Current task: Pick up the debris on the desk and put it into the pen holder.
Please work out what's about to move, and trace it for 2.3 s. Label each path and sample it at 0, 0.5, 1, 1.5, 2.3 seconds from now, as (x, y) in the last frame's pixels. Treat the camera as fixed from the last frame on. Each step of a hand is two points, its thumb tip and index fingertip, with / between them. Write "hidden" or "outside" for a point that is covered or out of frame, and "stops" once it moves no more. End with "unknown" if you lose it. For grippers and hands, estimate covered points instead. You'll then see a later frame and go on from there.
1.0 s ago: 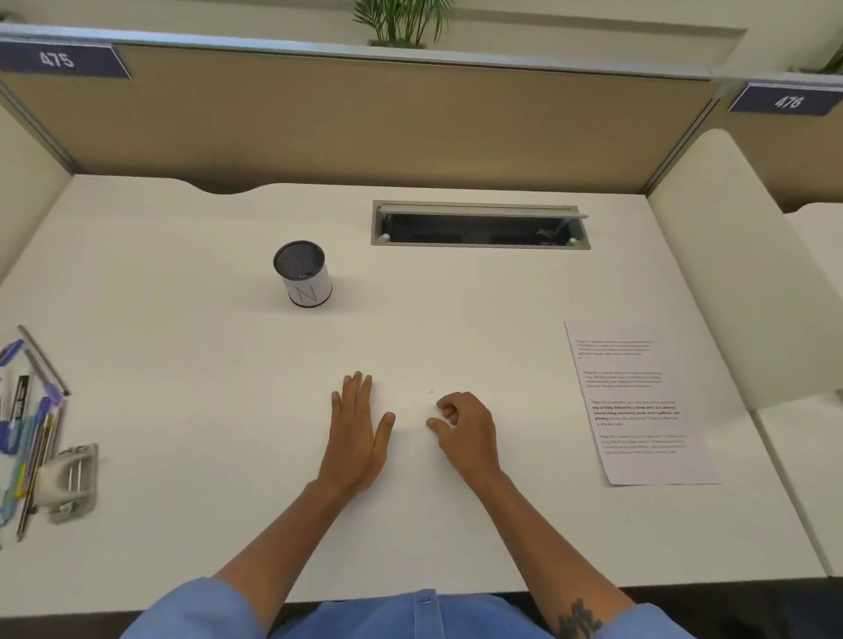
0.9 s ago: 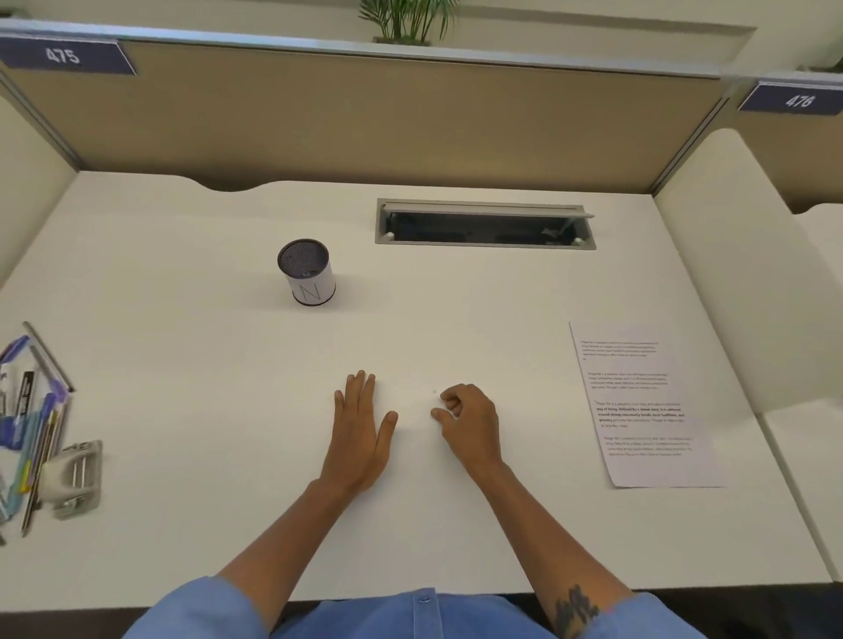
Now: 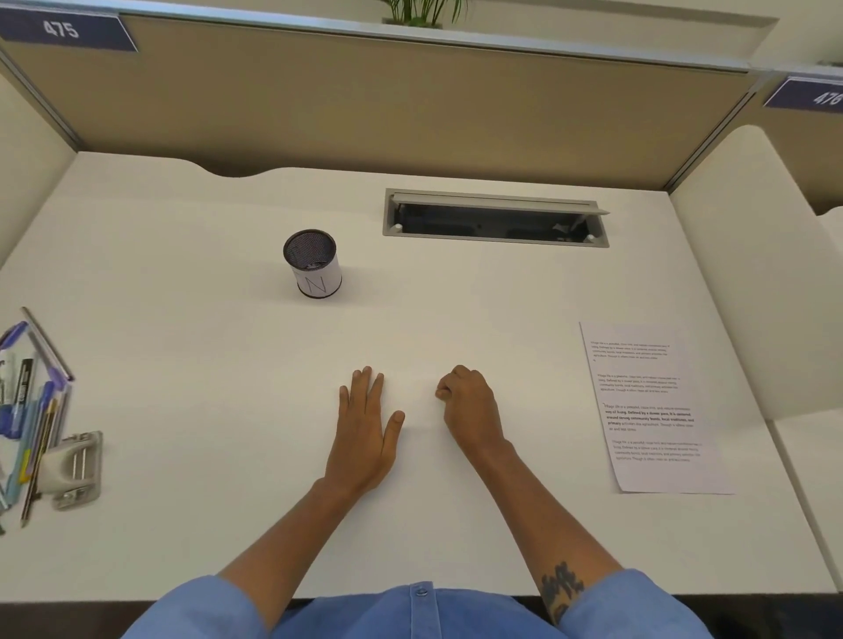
right hand: (456, 394)/(446, 398) (462, 403)/(446, 394) (460, 401)/(443, 398) (422, 297)/(401, 285) (326, 239)/(320, 238)

